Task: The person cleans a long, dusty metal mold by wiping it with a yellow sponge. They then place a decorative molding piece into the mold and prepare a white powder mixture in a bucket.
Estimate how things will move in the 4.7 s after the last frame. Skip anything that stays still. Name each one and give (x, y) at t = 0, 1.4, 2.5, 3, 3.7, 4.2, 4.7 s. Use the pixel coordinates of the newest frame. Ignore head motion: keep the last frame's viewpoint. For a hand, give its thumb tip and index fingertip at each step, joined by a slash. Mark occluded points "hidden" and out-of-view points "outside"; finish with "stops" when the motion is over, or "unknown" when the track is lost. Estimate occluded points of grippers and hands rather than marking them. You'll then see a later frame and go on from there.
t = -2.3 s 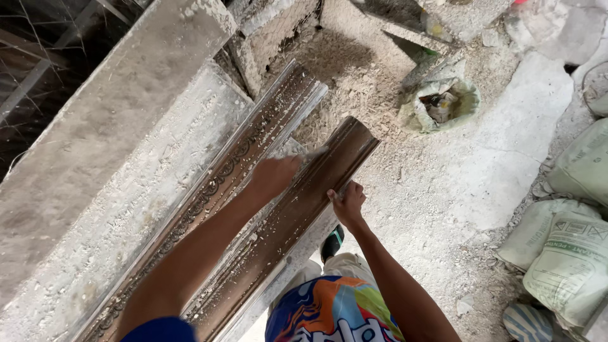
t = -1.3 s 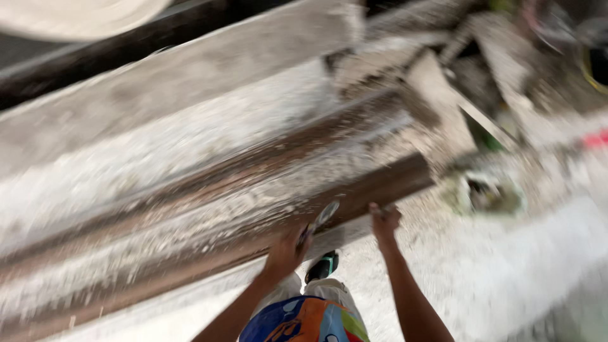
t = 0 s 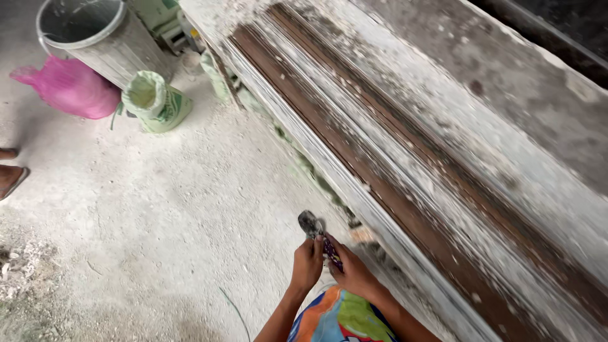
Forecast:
metal scraper with purple handle: (318, 236) (245, 88) (229, 53) (286, 110) (299, 124) (251, 70) (301, 118)
left hand: (319, 236)/(322, 250) (238, 95)/(242, 83) (212, 44)/(228, 52) (273, 100)/(286, 109) (288, 115)/(301, 121) (234, 66)/(254, 68) (293, 104)/(297, 114)
right hand: (325, 260)/(325, 231) (241, 85)/(245, 83) (283, 177)/(291, 178) (307, 162)/(334, 181) (312, 171)/(333, 183) (307, 162)/(328, 176) (302, 152)/(325, 171)

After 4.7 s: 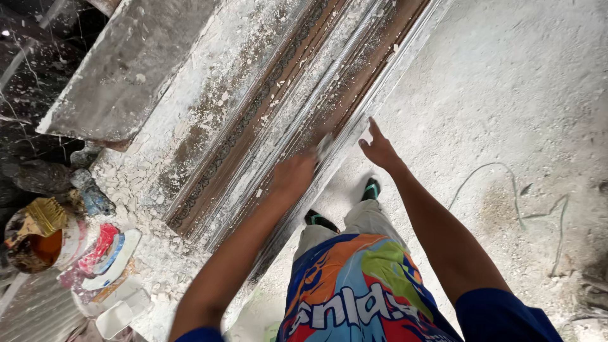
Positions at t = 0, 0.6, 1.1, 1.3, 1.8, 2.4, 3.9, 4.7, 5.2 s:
metal scraper with purple handle: (321, 147) (372, 77) (294, 212) (370, 99) (336, 129) (379, 66) (398, 66) outside outside
left hand: (309, 160)/(313, 156) (364, 86)/(361, 90) (287, 236)/(293, 217) (360, 117)/(367, 100) (330, 138)/(330, 127) (375, 75)/(373, 79) (382, 82)/(395, 59) (429, 11)/outside outside
right hand: (356, 137)/(369, 108) (364, 140)/(369, 109) (382, 96)/(392, 69) (387, 95)/(392, 66) (440, 104)/(442, 89) (421, 75)/(421, 65) outside outside outside

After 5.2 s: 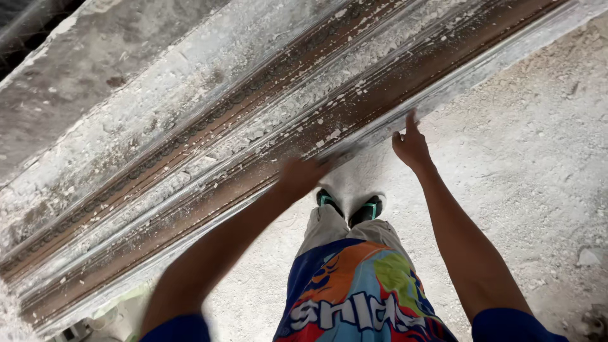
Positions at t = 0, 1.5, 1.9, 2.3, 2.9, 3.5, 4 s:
metal scraper with purple handle: (337, 155) (315, 155) (456, 64) (332, 154) (455, 79) (535, 32) (550, 34)
left hand: (322, 179)/(339, 156) (301, 167)/(304, 157) (441, 72)/(439, 75) (316, 165)/(332, 155) (422, 96)/(443, 80) (525, 45)/(515, 46) (528, 47)/(540, 33)
right hand: (393, 132)/(415, 103) (398, 130)/(423, 101) (405, 132)/(442, 101) (472, 81)/(500, 50) (482, 78)/(520, 45) (499, 78)/(529, 61) (549, 44)/(584, 25)

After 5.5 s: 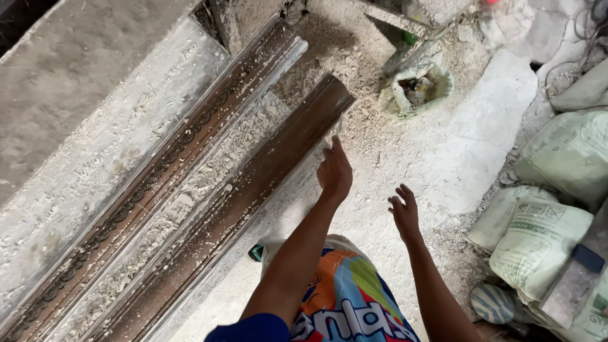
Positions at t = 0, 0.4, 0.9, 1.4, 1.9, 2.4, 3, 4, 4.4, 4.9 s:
long brown cornice mold with ornate pattern: (152, 181) (152, 181) (152, 181) (152, 181) (152, 181) (152, 181) (152, 181) outside outside outside
metal scraper with purple handle: (336, 133) (343, 137) (199, 309) outside outside outside outside hidden hidden hidden
left hand: (345, 145)/(335, 128) (343, 157)/(337, 136) (225, 310)/(211, 309) outside outside outside outside outside outside outside
right hand: (390, 191)/(399, 175) (370, 183)/(368, 172) (305, 232)/(311, 232) (187, 326)/(189, 323) outside outside outside outside outside outside

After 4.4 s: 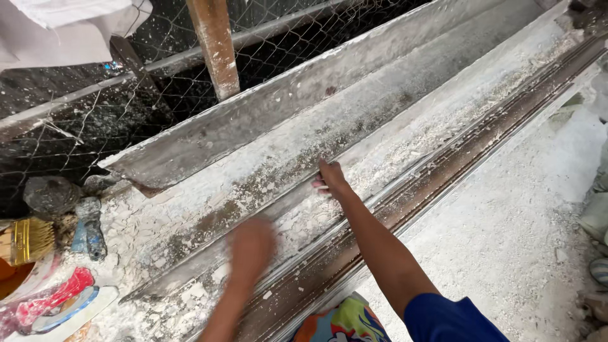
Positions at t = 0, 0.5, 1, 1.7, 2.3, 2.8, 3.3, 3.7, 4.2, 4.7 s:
long plain brown cornice mold: (409, 199) (409, 199) (409, 199) (409, 199) (409, 199) (395, 209) (384, 216) (402, 202) (401, 180) (403, 178)
long brown cornice mold with ornate pattern: (347, 166) (349, 162) (379, 154) (333, 101) (335, 91) (300, 99) stops
left hand: (270, 227)/(268, 222) (307, 206)/(316, 199) (287, 227)/(293, 207) (249, 136)/(252, 129) (260, 129)/(245, 115) (255, 277)/(233, 279) outside outside (334, 252)/(327, 253) (366, 249)/(371, 245)
right hand: (317, 154)/(316, 170) (313, 161)/(316, 167) (448, 105)/(451, 106) (417, 36)/(425, 34) (402, 66)/(406, 62) (416, 186)/(412, 181) (408, 211)/(416, 198) (419, 203)/(405, 198) (386, 155)/(394, 165) (386, 152)/(388, 165)

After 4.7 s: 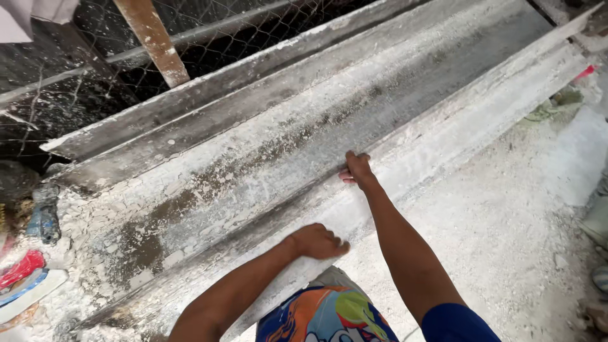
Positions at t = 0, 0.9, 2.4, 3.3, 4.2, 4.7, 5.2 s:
long plain brown cornice mold: (371, 171) (376, 187) (237, 104) stops
left hand: (327, 241)/(334, 238) (293, 270)/(300, 244) (233, 94)/(228, 74) outside outside outside outside
right hand: (345, 143)/(349, 157) (457, 136)/(453, 133) (366, 42)/(371, 37) (265, 185)/(255, 178) (205, 273)/(197, 272) outside/(130, 333) outside/(142, 325)

